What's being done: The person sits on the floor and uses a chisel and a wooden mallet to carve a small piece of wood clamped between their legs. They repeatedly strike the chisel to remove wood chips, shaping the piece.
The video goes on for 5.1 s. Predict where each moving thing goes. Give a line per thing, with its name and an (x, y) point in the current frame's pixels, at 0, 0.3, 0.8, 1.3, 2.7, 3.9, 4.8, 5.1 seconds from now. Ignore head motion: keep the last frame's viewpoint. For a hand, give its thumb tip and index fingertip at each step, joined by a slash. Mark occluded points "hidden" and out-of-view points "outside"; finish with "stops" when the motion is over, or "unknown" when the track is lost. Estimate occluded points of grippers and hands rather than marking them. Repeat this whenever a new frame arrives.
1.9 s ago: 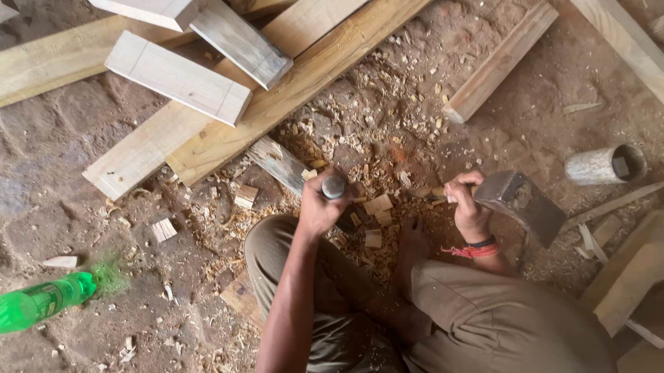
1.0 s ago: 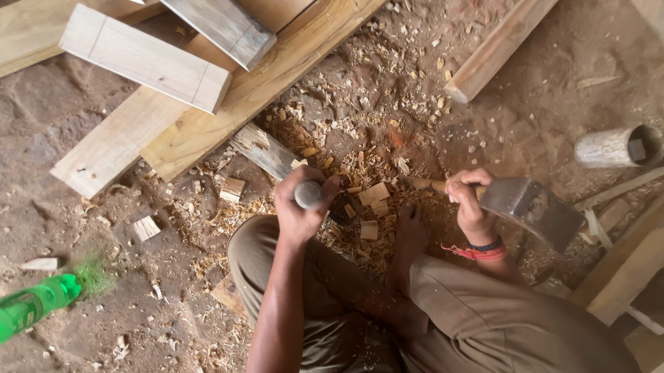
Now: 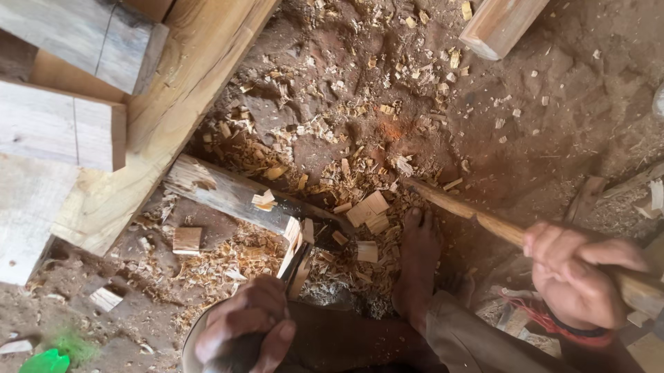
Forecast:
metal chisel with dark handle: (259, 323) (271, 323) (268, 314) (275, 283) (324, 292) (344, 310) (236, 323) (253, 352)
adze hammer with wooden handle: (571, 259) (585, 286) (514, 282) (431, 310) (404, 285) outside outside (531, 320)
left hand: (290, 315)/(272, 328) (305, 315)/(293, 324) (308, 305)/(296, 310) (302, 290)/(297, 279) (347, 295)/(354, 286) (373, 328)/(374, 285) (269, 313)/(264, 302) (289, 345)/(286, 329)
right hand: (583, 270)/(580, 272) (550, 274)/(561, 269) (445, 255)/(457, 257) (371, 316)/(371, 301) (390, 309)/(391, 283) outside/(400, 362) (472, 347)/(479, 349) (461, 285)/(468, 291)

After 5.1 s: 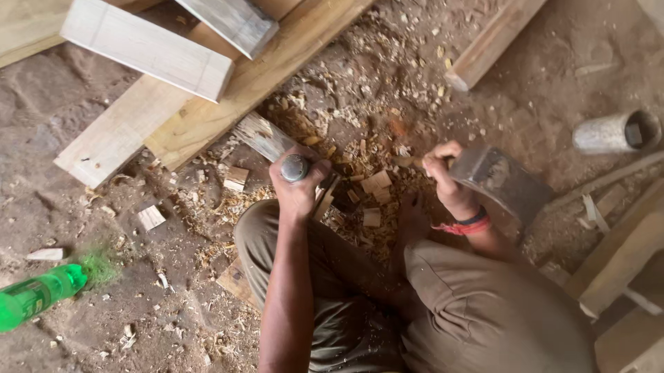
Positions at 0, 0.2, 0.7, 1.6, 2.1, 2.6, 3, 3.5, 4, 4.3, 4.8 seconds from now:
metal chisel with dark handle: (296, 170) (304, 164) (340, 158) (337, 175) (329, 173) (334, 170) (321, 178) (339, 178) stops
adze hammer with wooden handle: (472, 174) (470, 175) (464, 181) (536, 163) (495, 125) (493, 120) (383, 165) (489, 140) (497, 148) (465, 132) (442, 146)
left hand: (322, 162)/(319, 161) (329, 164)/(327, 163) (357, 161)/(351, 165) (355, 169)/(351, 172) (347, 165)/(344, 171) (349, 171)/(344, 172) (348, 171)/(332, 163) (361, 162)/(356, 166) (361, 162)/(354, 170) (348, 159)/(344, 165) (355, 165)/(347, 163)
right hand: (430, 159)/(435, 159) (424, 162)/(433, 163) (415, 168)/(426, 172) (425, 173)/(425, 153) (406, 167)/(412, 148) (396, 137)/(400, 136) (358, 176)/(352, 168) (500, 119)/(517, 143) (506, 142)/(517, 156) (434, 172)/(434, 159) (402, 163)/(402, 163)

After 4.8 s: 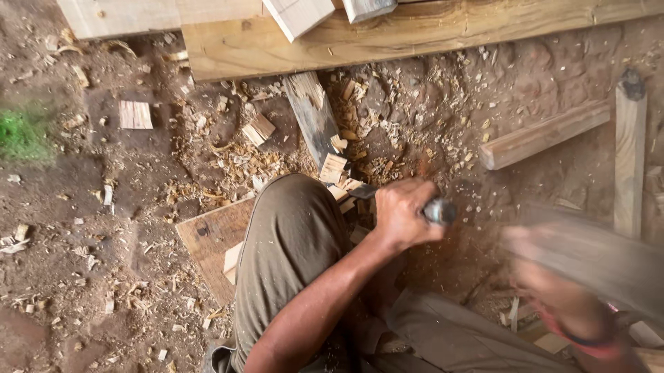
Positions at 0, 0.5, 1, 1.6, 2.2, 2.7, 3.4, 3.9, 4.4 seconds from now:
metal chisel with dark handle: (405, 202) (411, 201) (406, 203) (412, 199) (414, 194) (404, 209) (425, 218) (404, 193) (401, 191)
adze hammer with wooden handle: (581, 259) (591, 263) (618, 273) (642, 257) (520, 224) (454, 214) (549, 267) (543, 253) (537, 241)
left hand: (437, 205)/(427, 197) (443, 210)/(433, 203) (434, 204)/(430, 197) (441, 203)/(436, 188) (446, 201)/(439, 181) (443, 211)/(431, 192) (424, 218)/(435, 208) (419, 188)/(412, 189) (410, 191)/(406, 187)
right hand: (512, 243)/(512, 243) (562, 251)/(572, 248) (543, 263)/(535, 246) (555, 242)/(568, 256) (492, 237)/(491, 231) (458, 240)/(454, 221) (500, 243)/(504, 245) (495, 234)/(496, 239) (491, 227)/(491, 230)

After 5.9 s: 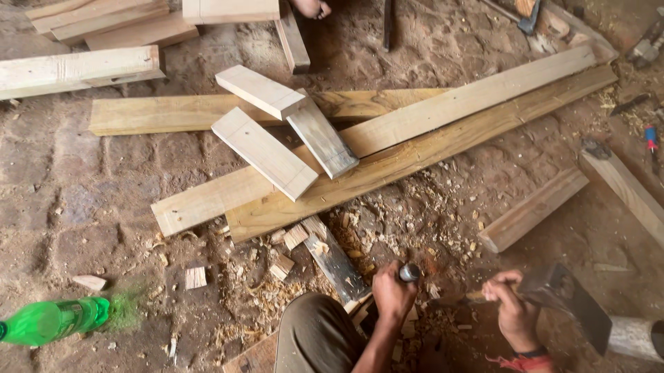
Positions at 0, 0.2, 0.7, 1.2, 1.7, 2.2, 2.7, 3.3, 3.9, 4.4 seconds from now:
adze hammer with wooden handle: (539, 293) (533, 285) (523, 307) (538, 327) (475, 274) (459, 287) (479, 281) (512, 309) (539, 285) (492, 289)
left hand: (401, 270)/(402, 268) (420, 283)/(412, 272) (426, 273)/(423, 262) (426, 272)/(419, 272) (420, 275)/(411, 274) (438, 290)/(418, 270) (425, 277)/(416, 280) (438, 283)/(422, 278) (420, 282)/(411, 274) (414, 276)/(403, 273)
right hand: (495, 283)/(496, 285) (481, 280)/(476, 283) (474, 292)/(479, 288) (485, 311)/(485, 313) (464, 297)/(453, 281) (455, 304)/(452, 291) (476, 308)/(476, 287) (495, 314)/(484, 301) (496, 304)/(483, 285) (468, 293)/(463, 273)

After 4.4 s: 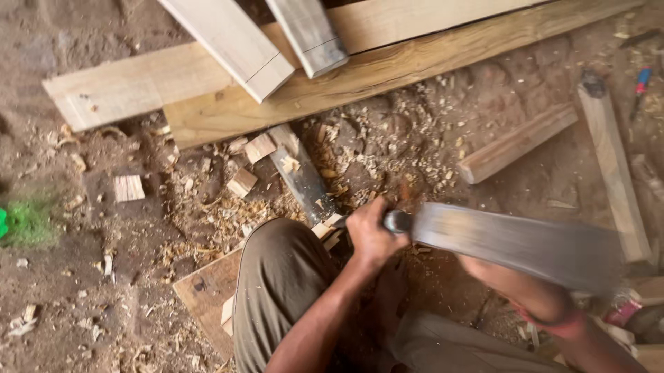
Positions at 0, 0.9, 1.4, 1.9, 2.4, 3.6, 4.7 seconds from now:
metal chisel with dark handle: (378, 222) (277, 175) (326, 190) (321, 166) (333, 153) (313, 138) (313, 138)
adze hammer with wooden handle: (493, 243) (503, 261) (525, 268) (506, 254) (486, 245) (457, 257) (477, 268)
small notched wooden workpiece: (327, 233) (327, 233) (327, 233) (327, 233) (327, 233) (290, 242) (332, 242)
left hand: (403, 216)/(391, 211) (329, 166)/(306, 166) (346, 204)/(345, 195) (337, 192)/(338, 162) (383, 169)/(386, 151) (277, 258)/(266, 249) (331, 280)/(305, 224)
right hand: (464, 244)/(464, 222) (459, 251)/(465, 254) (486, 256)/(483, 257) (467, 242)/(469, 244) (446, 234)/(450, 241) (421, 233)/(430, 236) (447, 239)/(453, 244)

